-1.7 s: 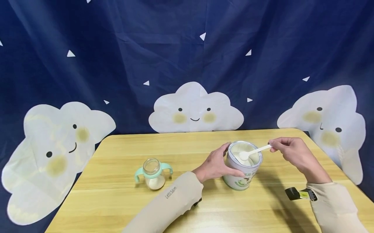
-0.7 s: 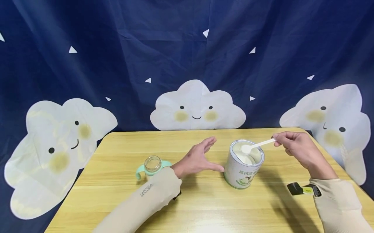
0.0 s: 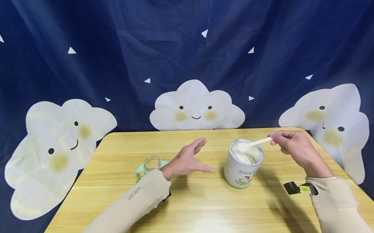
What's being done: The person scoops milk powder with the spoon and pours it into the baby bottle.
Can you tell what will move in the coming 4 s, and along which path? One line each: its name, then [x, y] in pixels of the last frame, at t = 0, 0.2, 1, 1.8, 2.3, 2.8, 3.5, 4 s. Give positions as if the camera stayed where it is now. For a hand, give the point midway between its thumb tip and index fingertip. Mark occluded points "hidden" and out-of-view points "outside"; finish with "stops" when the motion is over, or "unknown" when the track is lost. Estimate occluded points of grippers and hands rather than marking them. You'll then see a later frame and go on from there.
white plastic measuring spoon: [255, 143] [252, 144] [244, 141] [234, 140] [226, 139] [219, 139] [206, 141] [197, 142]
left hand: [209, 154] [207, 154] [197, 151] [183, 150] [176, 150] [168, 149] [158, 153] [155, 160]
right hand: [270, 138] [267, 138] [259, 136] [248, 134] [240, 133] [232, 133] [219, 135] [210, 136]

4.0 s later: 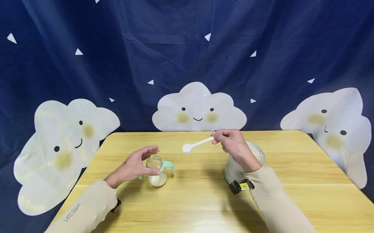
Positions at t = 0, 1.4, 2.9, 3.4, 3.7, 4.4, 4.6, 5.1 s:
white plastic measuring spoon: [199, 143] [176, 150] [163, 157] stops
left hand: [157, 160] [157, 168] stops
right hand: [211, 137] [189, 143] [173, 150] [172, 152] [172, 155] [174, 155] stops

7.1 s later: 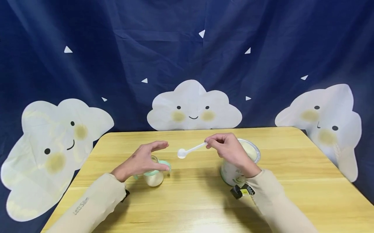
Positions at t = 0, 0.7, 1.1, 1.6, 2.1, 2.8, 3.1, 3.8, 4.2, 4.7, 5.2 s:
white plastic measuring spoon: [193, 149] [209, 145] [220, 144] [230, 143] [238, 142] [249, 142] [252, 144] [251, 148] [249, 150] stops
left hand: [168, 156] [180, 153] [184, 152] [191, 152] [197, 153] [208, 155] [213, 157] [223, 159] [230, 156] [237, 157] [239, 157]
right hand: [205, 143] [223, 139] [233, 138] [246, 137] [255, 137] [266, 138] [268, 138] [265, 144] [260, 148] [258, 148] [256, 152]

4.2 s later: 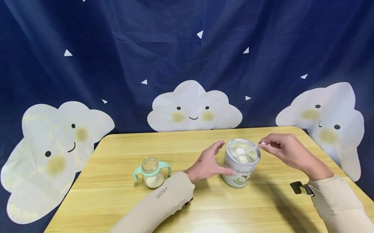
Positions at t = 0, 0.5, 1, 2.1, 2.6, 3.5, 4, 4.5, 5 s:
left hand: [229, 156] [237, 158] [239, 158] [238, 158] [239, 158] [238, 158] [238, 158] [238, 158] [235, 156]
right hand: [260, 148] [258, 148] [256, 152] [256, 153] [265, 143] [271, 145] [268, 144] [268, 143] [268, 140]

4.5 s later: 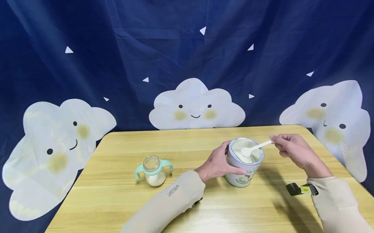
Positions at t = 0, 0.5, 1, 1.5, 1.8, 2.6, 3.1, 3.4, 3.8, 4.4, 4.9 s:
white plastic measuring spoon: [257, 146] [257, 145] [257, 143] [254, 141] [251, 141] [244, 141] [241, 140] [236, 140] [231, 140] [225, 141] [218, 140]
left hand: [241, 158] [237, 155] [232, 155] [225, 155] [221, 154] [212, 154] [205, 153] [202, 152] [198, 152] [190, 149] [182, 148]
right hand: [272, 142] [272, 140] [272, 138] [269, 136] [266, 135] [260, 136] [257, 136] [252, 134] [248, 135] [241, 135] [234, 135]

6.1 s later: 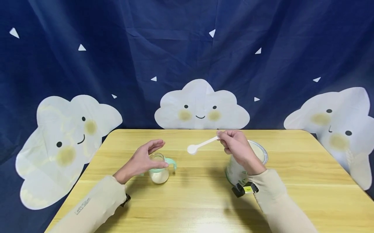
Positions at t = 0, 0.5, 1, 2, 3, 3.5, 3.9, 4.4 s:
white plastic measuring spoon: [203, 144] [195, 145] [186, 148] [172, 147] [165, 155] stops
left hand: [164, 153] [159, 159] [158, 162] [159, 166] stops
right hand: [218, 138] [210, 140] [200, 142] [186, 141] [177, 149] [174, 149] [176, 150] [177, 150]

